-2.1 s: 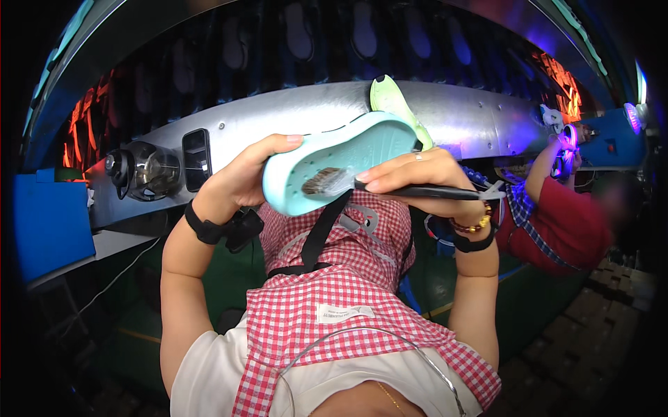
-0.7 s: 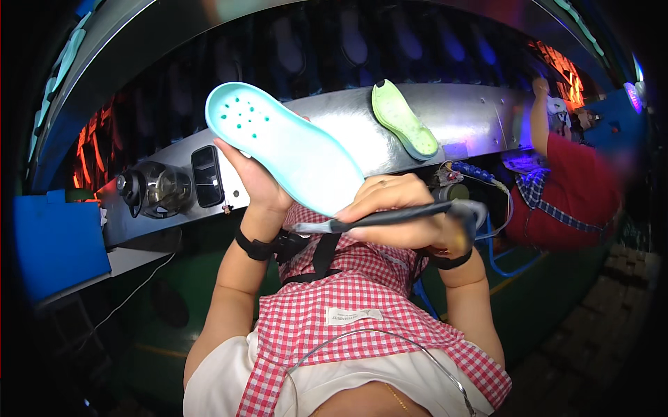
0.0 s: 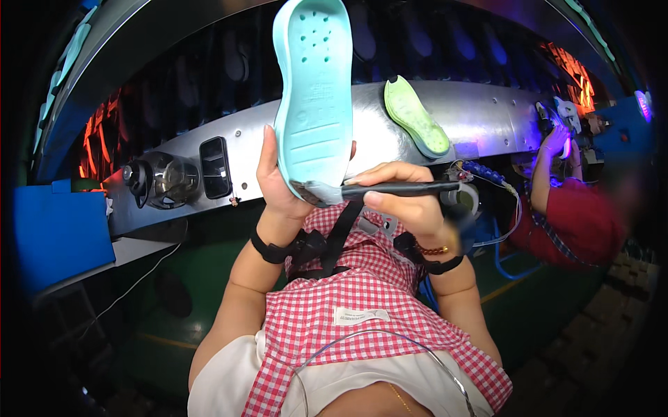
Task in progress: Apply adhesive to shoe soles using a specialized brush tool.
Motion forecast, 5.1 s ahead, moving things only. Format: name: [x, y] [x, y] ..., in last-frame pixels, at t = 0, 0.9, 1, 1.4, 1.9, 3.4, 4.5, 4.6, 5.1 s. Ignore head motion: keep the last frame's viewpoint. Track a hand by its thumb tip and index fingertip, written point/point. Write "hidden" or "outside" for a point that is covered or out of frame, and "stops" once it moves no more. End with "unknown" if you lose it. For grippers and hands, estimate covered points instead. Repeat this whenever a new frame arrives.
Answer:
black-handled glue brush with feed tube: [376, 191] [381, 212] [399, 219] [405, 208] [393, 182] [425, 151] [349, 168] [359, 202] [379, 161]
turquoise shoe sole: [315, 102] [365, 129] [364, 145] [356, 168] [343, 142] hidden hidden hidden hidden
turquoise shoe sole: hidden hidden hidden hidden hidden outside [322, 151] [303, 149] [312, 152]
left hand: [264, 127]/[320, 104] [312, 121]/[347, 126] [321, 131]/[345, 134] [323, 151]/[340, 155] [300, 138]/[330, 135] outside [277, 136]/[322, 124] [254, 134]/[304, 119] [254, 137]/[316, 117]
right hand: [368, 195]/[359, 183] [381, 224]/[365, 215] [395, 226]/[373, 221] [407, 206]/[388, 208] [392, 196]/[375, 174] [420, 156]/[420, 141] [338, 171]/[333, 154] [355, 209]/[346, 195] [367, 174]/[359, 154]

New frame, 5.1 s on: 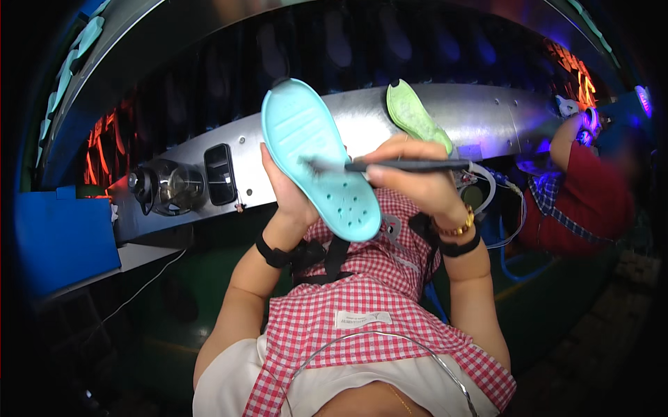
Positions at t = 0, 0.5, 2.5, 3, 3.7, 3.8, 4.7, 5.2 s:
black-handled glue brush with feed tube: [384, 166] [397, 204] [389, 205] [374, 237] [396, 193] [385, 185] [376, 164] [383, 190]
turquoise shoe sole: [317, 160] [267, 140] [287, 150] [293, 156] [267, 137] [263, 127] [305, 94] [348, 116]
left hand: [260, 146]/[321, 124] [202, 158]/[265, 102] [243, 135]/[291, 115] [236, 145]/[299, 118] [193, 147]/[266, 95] [188, 144]/[260, 88] [243, 122]/[305, 97] [284, 113]/[325, 113]
right hand: [373, 178]/[364, 160] [388, 223]/[376, 204] [387, 215]/[381, 195] [364, 233]/[356, 221] [382, 218]/[373, 202] [380, 207]/[371, 189] [373, 181]/[363, 161] [380, 209]/[366, 197]

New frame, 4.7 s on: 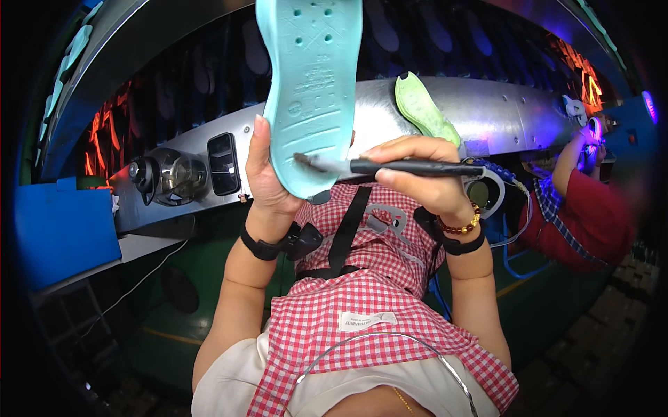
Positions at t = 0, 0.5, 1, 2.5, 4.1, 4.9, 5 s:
black-handled glue brush with feed tube: [386, 167] [392, 195] [417, 198] [441, 147] [396, 140] [388, 147] [379, 165]
turquoise shoe sole: [313, 89] [359, 113] [357, 162] hidden hidden hidden hidden
turquoise shoe sole: hidden hidden hidden outside [345, 152] [346, 167] [342, 164]
left hand: [247, 117]/[313, 91] [291, 108]/[334, 108] [319, 138]/[341, 147] [80, 53]/[114, 12] [289, 134]/[356, 129] [283, 134]/[345, 119] [283, 134]/[343, 116]
right hand: [382, 184]/[372, 163] [388, 213]/[375, 201] [418, 215]/[397, 206] [443, 149]/[437, 135] [395, 143]/[389, 129] [372, 171]/[365, 153] [363, 177]/[356, 159]

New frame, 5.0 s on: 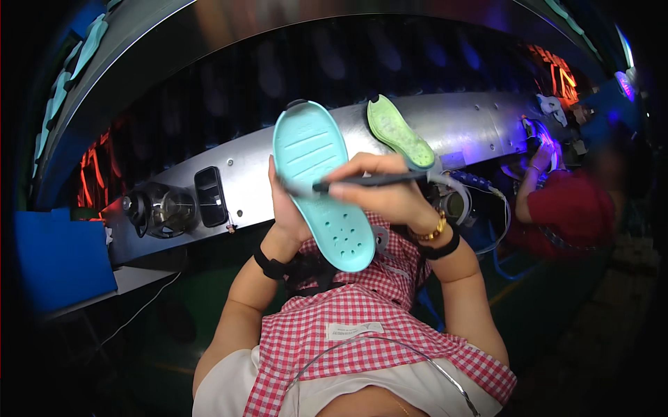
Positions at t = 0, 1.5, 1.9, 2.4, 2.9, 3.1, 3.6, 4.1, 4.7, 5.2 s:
black-handled glue brush with feed tube: [353, 182] [363, 224] [394, 235] [390, 221] [360, 176] [352, 235] [365, 194] [352, 196] [356, 204] [365, 231]
turquoise shoe sole: [322, 186] [343, 141] [344, 196] [317, 189] [317, 177] [291, 168] [276, 164] [283, 138] [291, 128] [339, 156]
left hand: [265, 161]/[319, 141] [280, 156]/[317, 147] [304, 184]/[327, 190] [251, 189]/[282, 180] [265, 156]/[322, 145] [247, 155]/[295, 137] [217, 153]/[269, 123] [228, 169]/[285, 131] [238, 159]/[285, 130] [285, 153]/[319, 149]
right hand: [339, 195]/[331, 179] [358, 238]/[346, 225] [394, 247]/[376, 239] [388, 232]/[379, 222] [348, 186]/[346, 168] [345, 236]/[339, 225] [356, 209]/[347, 189] [355, 206]/[347, 193] [352, 214]/[341, 197] [367, 241]/[356, 233]

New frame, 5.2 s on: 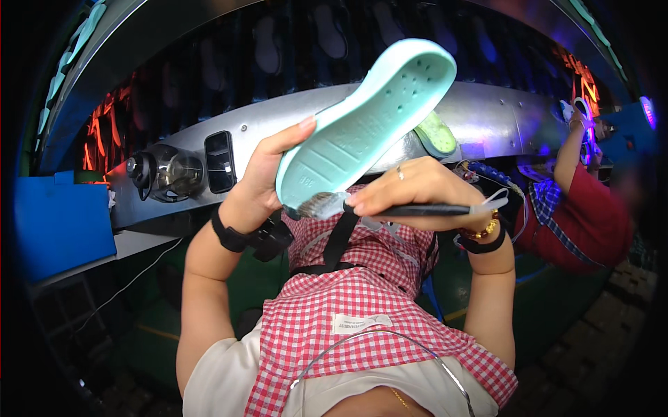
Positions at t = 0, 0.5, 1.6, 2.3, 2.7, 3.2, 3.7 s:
black-handled glue brush with feed tube: [384, 208] [407, 201] [375, 165] [362, 149] [356, 185] [355, 172] [403, 125]
turquoise shoe sole: [362, 127] [355, 164] [339, 132] [328, 149] [316, 126] [312, 128] hidden
left hand: [304, 118]/[340, 118] [319, 147]/[339, 152] [286, 137]/[320, 132] [309, 143]/[332, 136] [278, 130]/[308, 123] [270, 140]/[303, 131] unknown
right hand: [385, 220]/[375, 210] [412, 211]/[395, 207] [373, 172]/[362, 157] [350, 147]/[353, 125] [360, 180]/[343, 168] [365, 163]/[347, 156] [432, 121]/[404, 113]

